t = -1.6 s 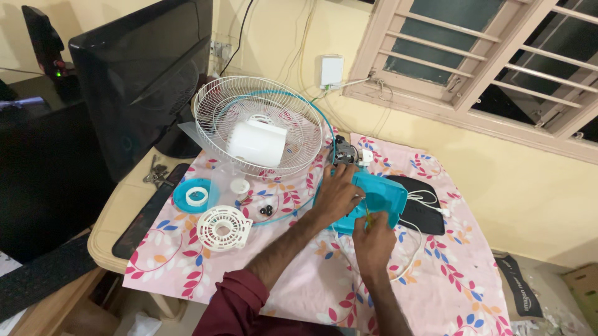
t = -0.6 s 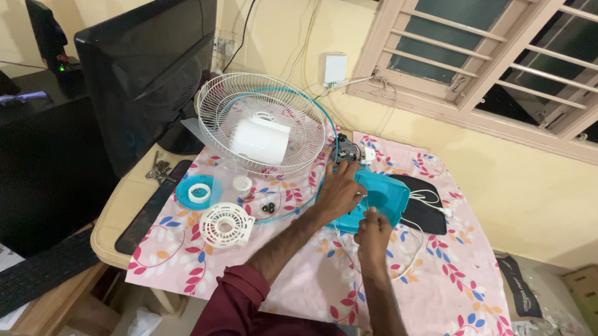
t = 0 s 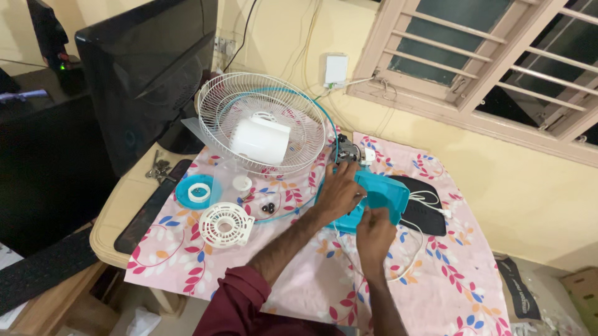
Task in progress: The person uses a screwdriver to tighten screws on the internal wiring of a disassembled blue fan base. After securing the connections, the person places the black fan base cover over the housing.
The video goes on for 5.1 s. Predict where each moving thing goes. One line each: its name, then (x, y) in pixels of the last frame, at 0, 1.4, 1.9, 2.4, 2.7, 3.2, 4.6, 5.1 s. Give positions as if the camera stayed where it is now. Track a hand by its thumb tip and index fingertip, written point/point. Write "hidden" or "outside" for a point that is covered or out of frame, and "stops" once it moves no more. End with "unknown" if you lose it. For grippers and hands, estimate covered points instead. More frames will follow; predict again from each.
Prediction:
yellow-handled screwdriver: (367, 208) (380, 213) (376, 215) (365, 215) (371, 216) (376, 215) (370, 218) (368, 224)
left hand: (361, 199)/(364, 195) (345, 188)/(361, 183) (336, 193)/(349, 184) (349, 193)/(360, 181) (344, 202)/(360, 188) (345, 203)/(355, 191) (341, 209)/(359, 195) (340, 208)/(358, 197)
right hand: (366, 206)/(370, 215) (378, 217)/(378, 216) (366, 211)/(373, 202) (355, 214)/(362, 202) (358, 211)/(365, 204) (365, 211)/(371, 201) (358, 219)/(366, 213) (355, 224)/(363, 222)

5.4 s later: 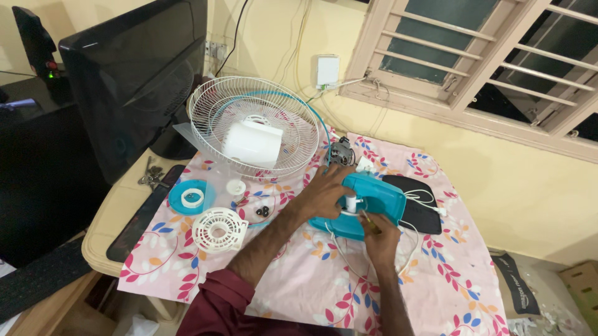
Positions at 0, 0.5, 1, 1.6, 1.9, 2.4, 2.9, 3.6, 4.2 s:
yellow-handled screwdriver: (371, 224) (378, 211) (371, 224) (374, 225) (376, 225) (378, 225) (372, 216) stops
left hand: (334, 208)/(352, 197) (349, 206)/(357, 197) (354, 204)/(358, 200) (353, 202)/(360, 199) (351, 201)/(359, 199) (352, 201)/(357, 193) (344, 208)/(355, 194) (347, 207)/(359, 186) (349, 209)/(358, 187)
right hand: (359, 218)/(362, 211) (374, 213)/(377, 208) (367, 219)/(371, 219) (366, 211)/(369, 218) (367, 208)/(369, 213) (366, 220)/(365, 221) (355, 213)/(362, 208) (356, 212)/(363, 205) (348, 213)/(374, 204)

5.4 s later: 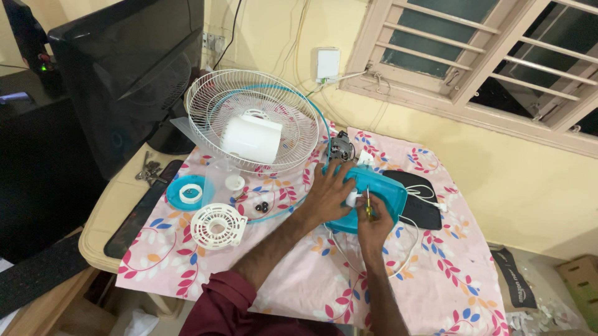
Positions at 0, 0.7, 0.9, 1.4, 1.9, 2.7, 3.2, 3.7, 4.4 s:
left hand: (348, 205)/(351, 184) (349, 205)/(354, 183) (350, 207)/(353, 184) (354, 205)/(359, 189) (355, 204)/(361, 192) stops
right hand: (359, 203)/(366, 193) (360, 206)/(369, 193) (365, 206)/(371, 198) (370, 211)/(374, 211) (368, 209)/(371, 211) (370, 205)/(372, 216) (371, 206)/(367, 212) (369, 211)/(363, 215) (372, 205)/(371, 207)

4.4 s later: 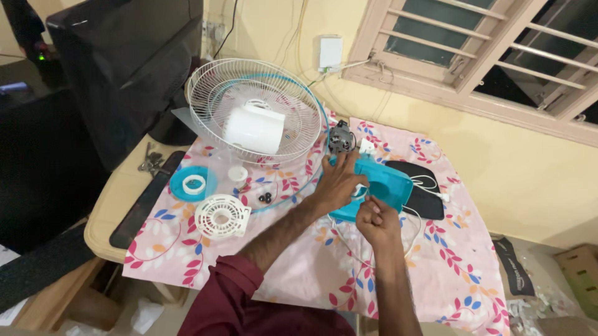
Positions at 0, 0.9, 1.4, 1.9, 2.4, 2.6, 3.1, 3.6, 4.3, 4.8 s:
yellow-handled screwdriver: hidden (376, 200) (420, 215) (422, 230) (391, 252) (434, 238) (426, 224) (418, 211) hidden hidden
blue fan base: (369, 190) (365, 195) (363, 192) (363, 193) (355, 195) stops
white power cord: (420, 225) (420, 225) (420, 225) (420, 225) (419, 240) (422, 219) (409, 215) (407, 215) stops
left hand: (352, 191)/(365, 185) (340, 183)/(360, 178) (317, 199)/(317, 182) (322, 192)/(323, 181) (311, 186)/(315, 181) (312, 186)/(315, 181) (312, 187)/(313, 181) (333, 208)/(308, 171) stops
right hand: (373, 197)/(372, 200) (368, 196)/(370, 196) (404, 206)/(414, 205) (396, 225)/(409, 232) (386, 251)/(391, 250) (423, 225)/(431, 232) (408, 218)/(420, 225) (400, 214)/(412, 219) (387, 220)/(401, 218) (385, 218)/(401, 223)

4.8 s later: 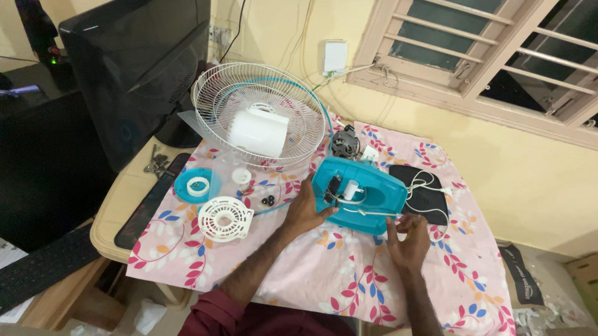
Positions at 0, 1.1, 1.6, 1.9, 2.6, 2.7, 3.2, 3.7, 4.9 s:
blue fan base: (359, 196) (358, 196) (359, 196) (359, 197) (359, 197) (360, 197) (355, 200) hidden (362, 164)
black fan base cover: (419, 194) (419, 194) (419, 194) (417, 193) (422, 174) (431, 171) (400, 180) (359, 197) (358, 193)
white power cord: (411, 215) (430, 206) (451, 219) (462, 232) stops
left hand: (338, 211)/(310, 172) (331, 209)/(311, 173) (331, 210)/(311, 174) (330, 211)/(312, 176) (327, 199)/(309, 169) (337, 205)/(307, 168) (334, 199)/(311, 168) (327, 194)/(314, 172) (324, 188)/(313, 179)
right hand: (388, 221)/(405, 226) (399, 198)/(402, 195) (449, 210)/(449, 209) (413, 209)/(419, 203) (468, 181)/(468, 184) (489, 184)/(484, 188) (471, 194)/(466, 196) (408, 187)/(407, 186) (387, 216)/(394, 199)

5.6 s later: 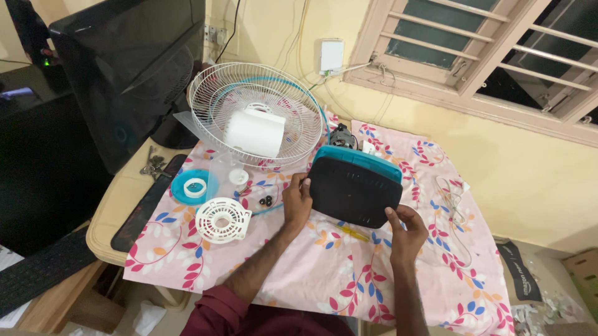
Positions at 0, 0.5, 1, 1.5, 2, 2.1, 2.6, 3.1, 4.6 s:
blue fan base: (359, 161) (362, 158) (364, 157) (364, 158) (363, 157) (363, 156) (368, 160) (367, 161) (371, 164)
black fan base cover: (354, 192) (360, 190) (360, 187) (359, 188) (358, 189) (358, 189) (360, 191) (362, 191) (367, 194)
left hand: (307, 178)/(306, 177) (314, 181)/(313, 174) (320, 177)/(312, 170) (320, 176)/(310, 170) (318, 177)/(310, 173) (319, 177)/(310, 172) (323, 178)/(315, 174) (323, 179)/(318, 170) (330, 183)/(320, 176)
right hand: (389, 211)/(396, 209) (398, 207)/(404, 205) (396, 205)/(400, 207) (390, 209)/(402, 203) (396, 211)/(408, 199) (395, 214)/(405, 202) (396, 215)/(400, 201) (396, 215)/(399, 208) (406, 209)/(412, 200)

